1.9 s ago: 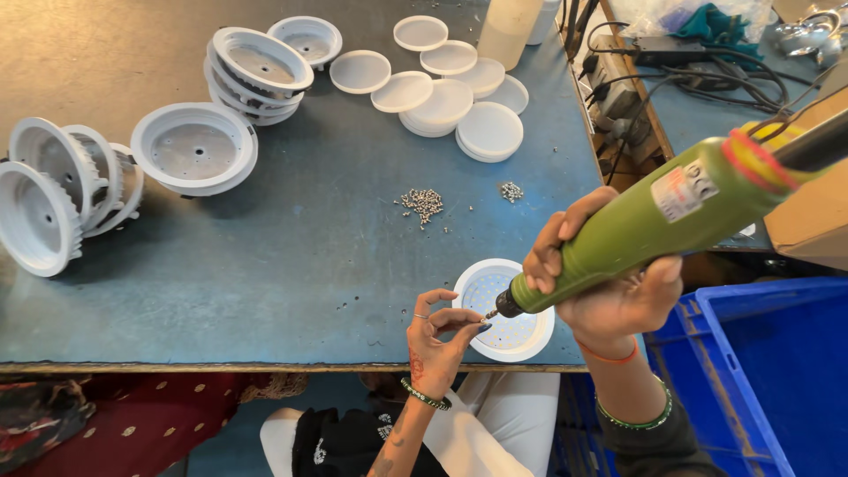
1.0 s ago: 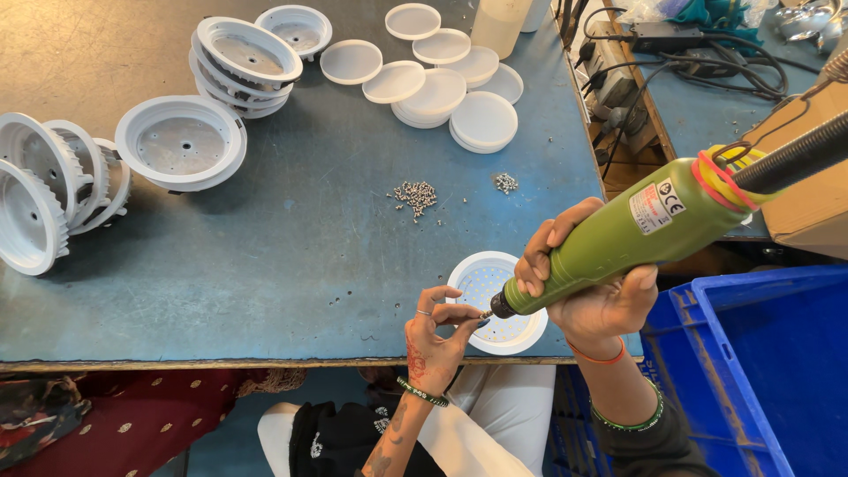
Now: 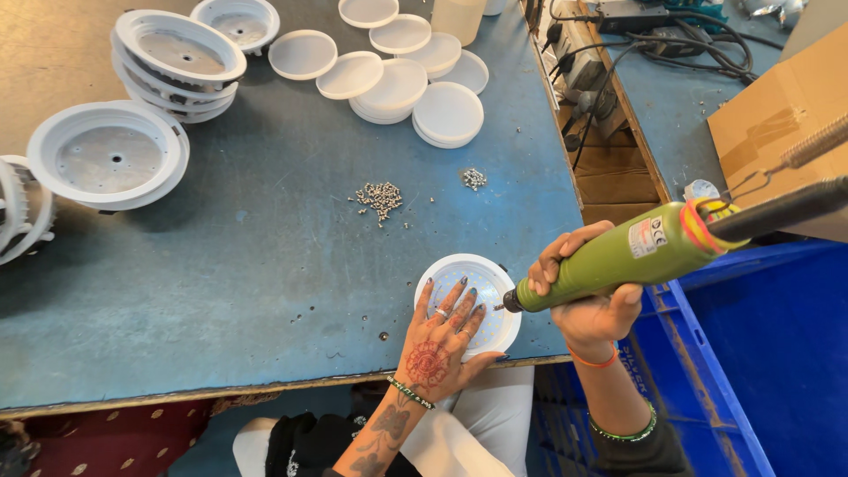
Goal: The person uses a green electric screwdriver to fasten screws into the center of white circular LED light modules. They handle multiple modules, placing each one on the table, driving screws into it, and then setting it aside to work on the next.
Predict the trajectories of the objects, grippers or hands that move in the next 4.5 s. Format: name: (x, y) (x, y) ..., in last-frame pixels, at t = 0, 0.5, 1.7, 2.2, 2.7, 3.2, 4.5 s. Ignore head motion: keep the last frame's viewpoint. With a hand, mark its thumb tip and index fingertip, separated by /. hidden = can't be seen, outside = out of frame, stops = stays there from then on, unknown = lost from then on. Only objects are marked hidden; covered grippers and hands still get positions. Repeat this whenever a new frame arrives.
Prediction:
green electric screwdriver: (620, 257) (620, 260) (610, 270) (636, 250) (634, 247) (605, 225) (595, 233)
left hand: (502, 357)/(482, 306) (502, 356)/(483, 309) (506, 353)/(487, 312) (466, 303)/(463, 274) (448, 283)/(425, 273) (457, 296)/(429, 272) (464, 297)/(432, 285)
right hand: (638, 294)/(570, 249) (636, 296)/(572, 253) (618, 303)/(562, 266) (654, 284)/(585, 240) (648, 286)/(588, 235) (610, 268)/(558, 228) (622, 270)/(549, 236)

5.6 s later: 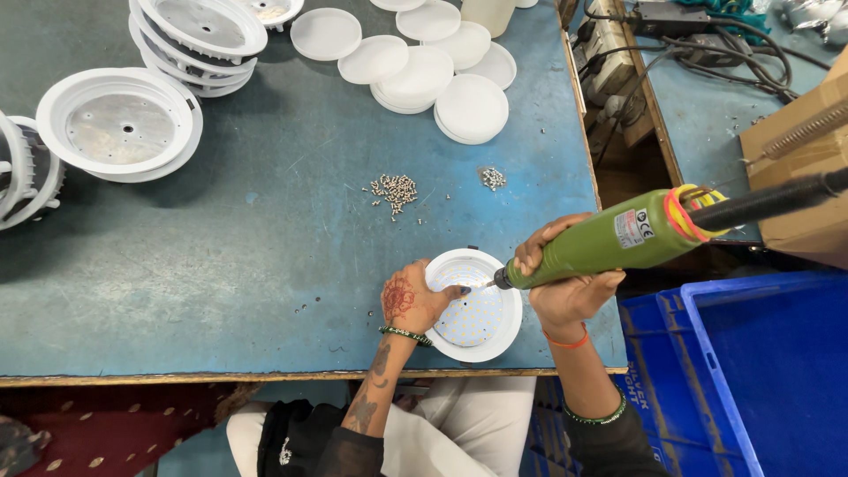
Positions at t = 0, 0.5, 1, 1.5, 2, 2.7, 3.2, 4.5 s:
green electric screwdriver: (607, 241) (605, 260) (604, 255) (613, 256) (618, 248) (622, 252) (664, 225) (679, 123)
left hand: (463, 293)/(438, 276) (464, 290)/(434, 270) (464, 296)/(430, 272) (457, 320)/(471, 300) (461, 344)/(475, 310) (468, 343)/(478, 309) (469, 341)/(478, 307) (454, 313)/(425, 274)
right hand: (630, 285)/(560, 234) (620, 296)/(543, 243) (618, 281)/(541, 246) (621, 292)/(540, 249) (621, 292)/(537, 251) (627, 284)/(543, 245) (614, 272)/(610, 210) (486, 321)/(499, 276)

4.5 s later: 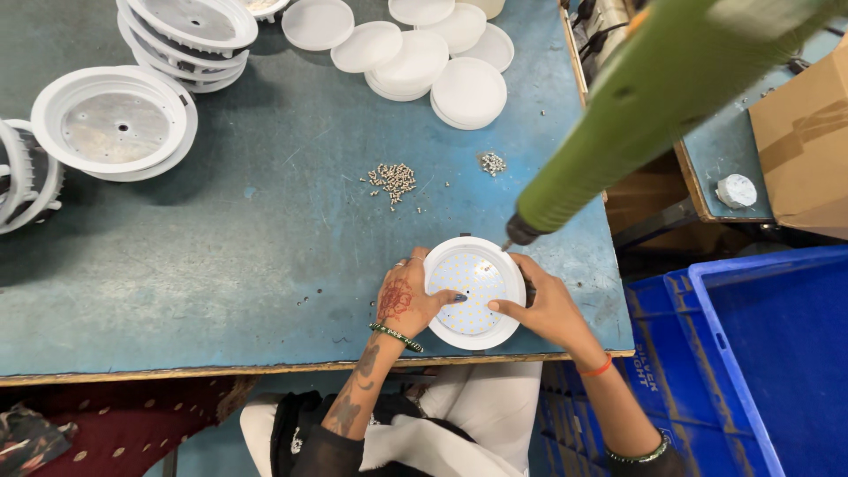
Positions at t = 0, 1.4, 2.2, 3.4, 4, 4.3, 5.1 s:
green electric screwdriver: (649, 93) (649, 93) (649, 93) (649, 93) (649, 93) (649, 93) (669, 133)
left hand: (459, 299)/(429, 262) (459, 315)/(423, 278) (458, 308)/(429, 267) (448, 255)/(436, 233) (453, 280)/(438, 274) (453, 281)/(439, 277) (456, 276)/(433, 273)
right hand: (491, 305)/(502, 260) (485, 305)/(485, 259) (573, 231)/(572, 148) (482, 269)/(485, 249) (477, 282)/(480, 262) (475, 282)/(476, 264) (636, 171)/(672, 85)

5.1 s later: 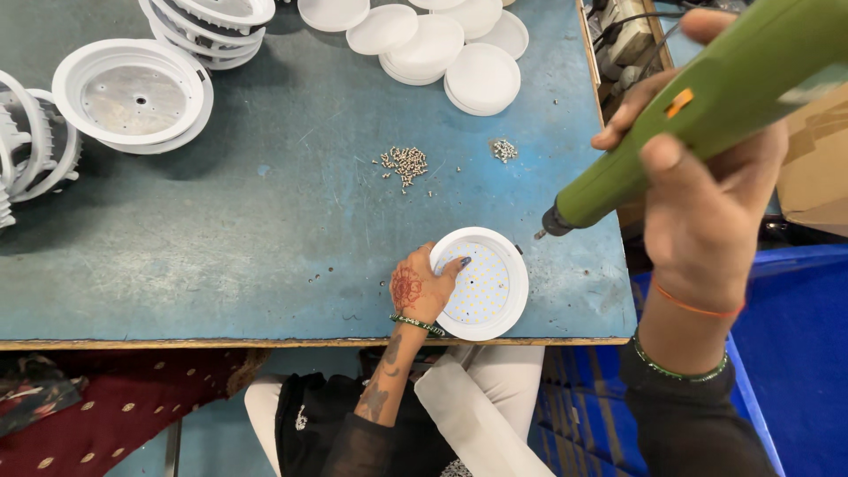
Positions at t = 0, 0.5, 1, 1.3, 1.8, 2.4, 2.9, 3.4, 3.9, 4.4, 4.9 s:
green electric screwdriver: (700, 109) (733, 187) (694, 217) (684, 238) (653, 238) (644, 237) (646, 231) (642, 225) (627, 216) (621, 215) (617, 214)
left hand: (464, 263)/(441, 260) (450, 238)/(438, 267) (455, 256)/(446, 255) stops
right hand: (659, 152)/(698, 68) (727, 230)/(688, 158) (661, 255)/(638, 206) (658, 275)/(623, 223) (662, 275)/(607, 222) (647, 271)/(595, 225) (655, 267)/(596, 221) (650, 260)/(593, 221) (635, 246)/(584, 209) (625, 251)/(575, 208) (620, 252)/(578, 204)

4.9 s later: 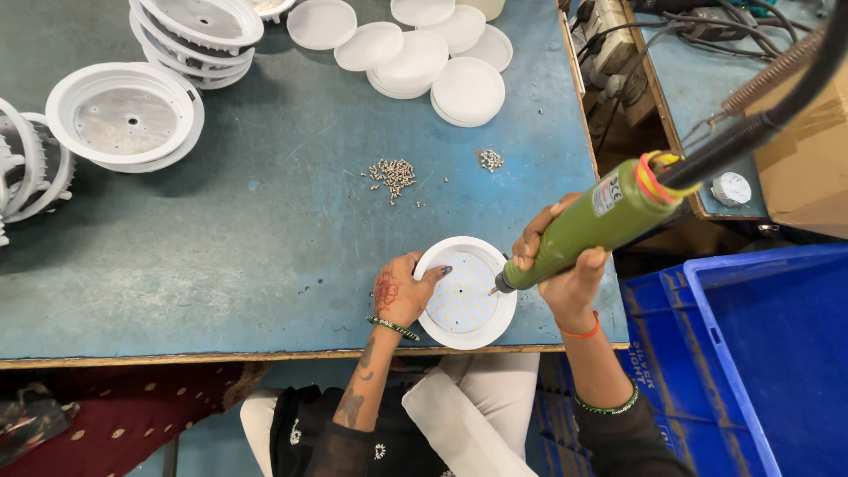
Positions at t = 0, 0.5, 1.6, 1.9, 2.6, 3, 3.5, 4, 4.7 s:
green electric screwdriver: (590, 223) (586, 223) (659, 214) (656, 213) (639, 230) (634, 245) (631, 246) (626, 247) (604, 245)
left hand: (444, 270)/(432, 267) (444, 265)/(431, 260) (489, 292)/(488, 285) (486, 292)/(483, 284) (480, 339)/(480, 284) (468, 346)/(480, 292) (468, 337)/(479, 293) (471, 343)/(480, 293) (470, 344)/(479, 291)
right hand: (599, 259)/(559, 213) (595, 258)/(556, 213) (692, 265)/(607, 205) (685, 265)/(600, 205) (663, 274)/(589, 214) (651, 282)/(588, 225) (647, 283)/(586, 228) (639, 284)/(581, 230) (606, 275)/(563, 226)

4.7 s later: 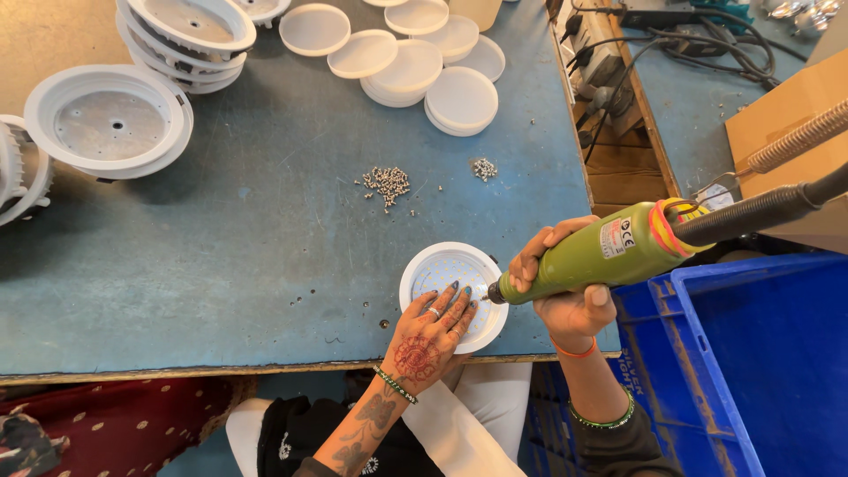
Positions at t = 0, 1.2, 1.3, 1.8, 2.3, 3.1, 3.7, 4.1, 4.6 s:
green electric screwdriver: (596, 257) (629, 224) (629, 222) (636, 221) (631, 219) (596, 94) stops
white circular LED light module: (453, 297) (460, 302) (459, 302) (460, 303) (454, 311) stops
left hand: (463, 356)/(472, 302) (443, 284)/(423, 282) (442, 285)/(423, 282) (440, 286)/(424, 279) (434, 290)/(421, 283) (437, 288)/(424, 283) (437, 291)/(424, 285) (438, 293)/(424, 288) (443, 307)/(425, 291)
right hand: (601, 290)/(557, 239) (627, 270)/(577, 211) (628, 271)/(578, 212) (629, 273)/(577, 212) (620, 270)/(573, 207) (485, 291)/(512, 232) (460, 327)/(493, 261) (465, 335)/(487, 262) (466, 325)/(486, 258)

